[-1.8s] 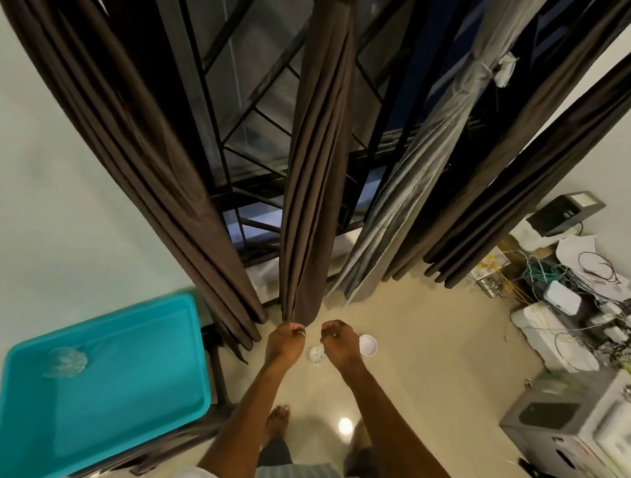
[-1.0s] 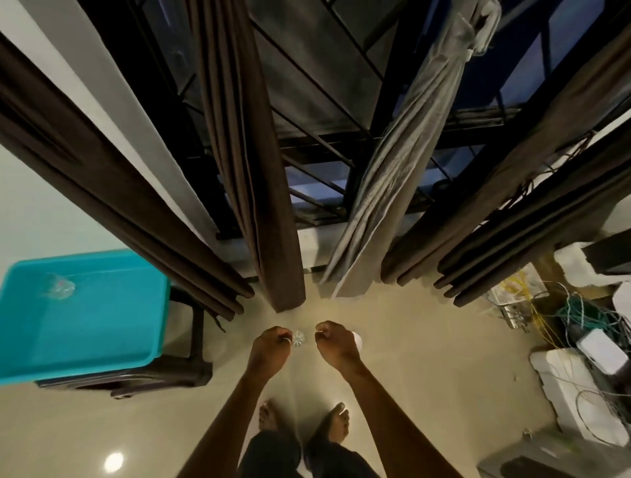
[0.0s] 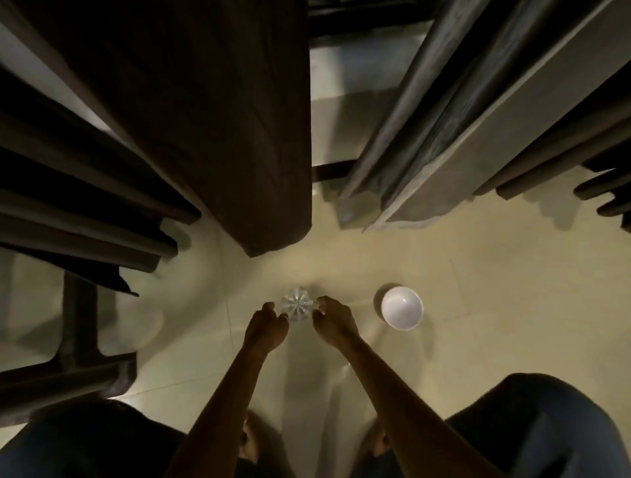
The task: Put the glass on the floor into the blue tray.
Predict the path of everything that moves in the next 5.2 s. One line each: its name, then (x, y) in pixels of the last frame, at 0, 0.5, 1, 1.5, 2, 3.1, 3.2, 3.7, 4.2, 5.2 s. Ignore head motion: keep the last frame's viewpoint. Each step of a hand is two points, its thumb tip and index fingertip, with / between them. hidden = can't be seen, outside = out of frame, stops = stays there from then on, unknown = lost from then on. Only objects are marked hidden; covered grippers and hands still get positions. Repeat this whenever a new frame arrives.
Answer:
clear drinking glass: (298, 304) (298, 298) (307, 282) hidden hidden hidden hidden hidden hidden outside
left hand: (284, 314)/(272, 305) (294, 310)/(287, 294) (291, 303)/(286, 272) unknown
right hand: (318, 313)/(316, 311) (301, 307)/(302, 292) (322, 295)/(324, 269) unknown

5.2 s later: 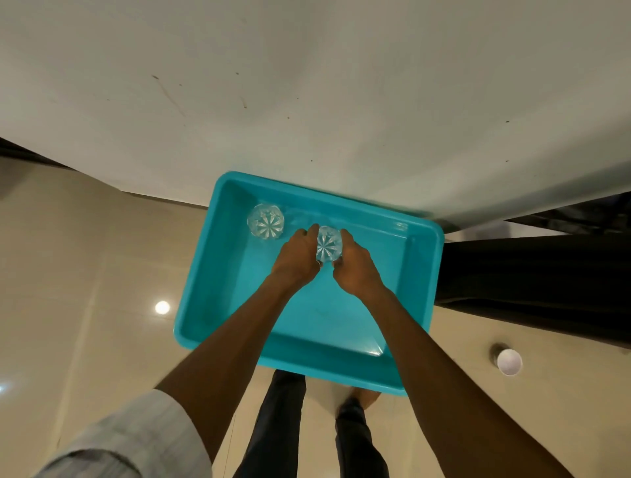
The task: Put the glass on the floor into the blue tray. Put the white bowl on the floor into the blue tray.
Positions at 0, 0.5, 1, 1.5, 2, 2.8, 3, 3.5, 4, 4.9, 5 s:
small white bowl: (509, 362) (509, 362) (509, 362) (509, 362) (509, 362) (509, 362) (509, 362) (509, 362) (509, 362) (525, 368) (539, 375)
left hand: (319, 261)/(317, 232) (332, 276)/(318, 248) (517, 419)/(501, 365) outside outside outside outside outside (542, 400)/(538, 371) (519, 381)/(515, 351) (532, 390)/(529, 356)
right hand: (340, 265)/(335, 240) (359, 291)/(367, 256) (528, 433)/(526, 414) outside outside outside outside outside (560, 403)/(562, 383) (529, 376)/(534, 363) (545, 385)/(548, 369)

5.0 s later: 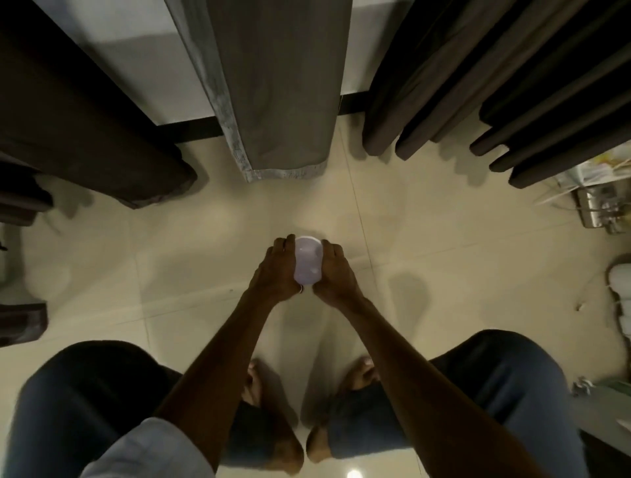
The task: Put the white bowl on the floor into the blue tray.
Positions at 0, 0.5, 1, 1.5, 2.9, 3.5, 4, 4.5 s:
small white bowl: (308, 259) (300, 286) hidden hidden hidden hidden hidden outside
left hand: (304, 287)/(289, 236) (300, 394)/(268, 267) unknown
right hand: (315, 271)/(322, 245) (341, 334)/(348, 257) unknown

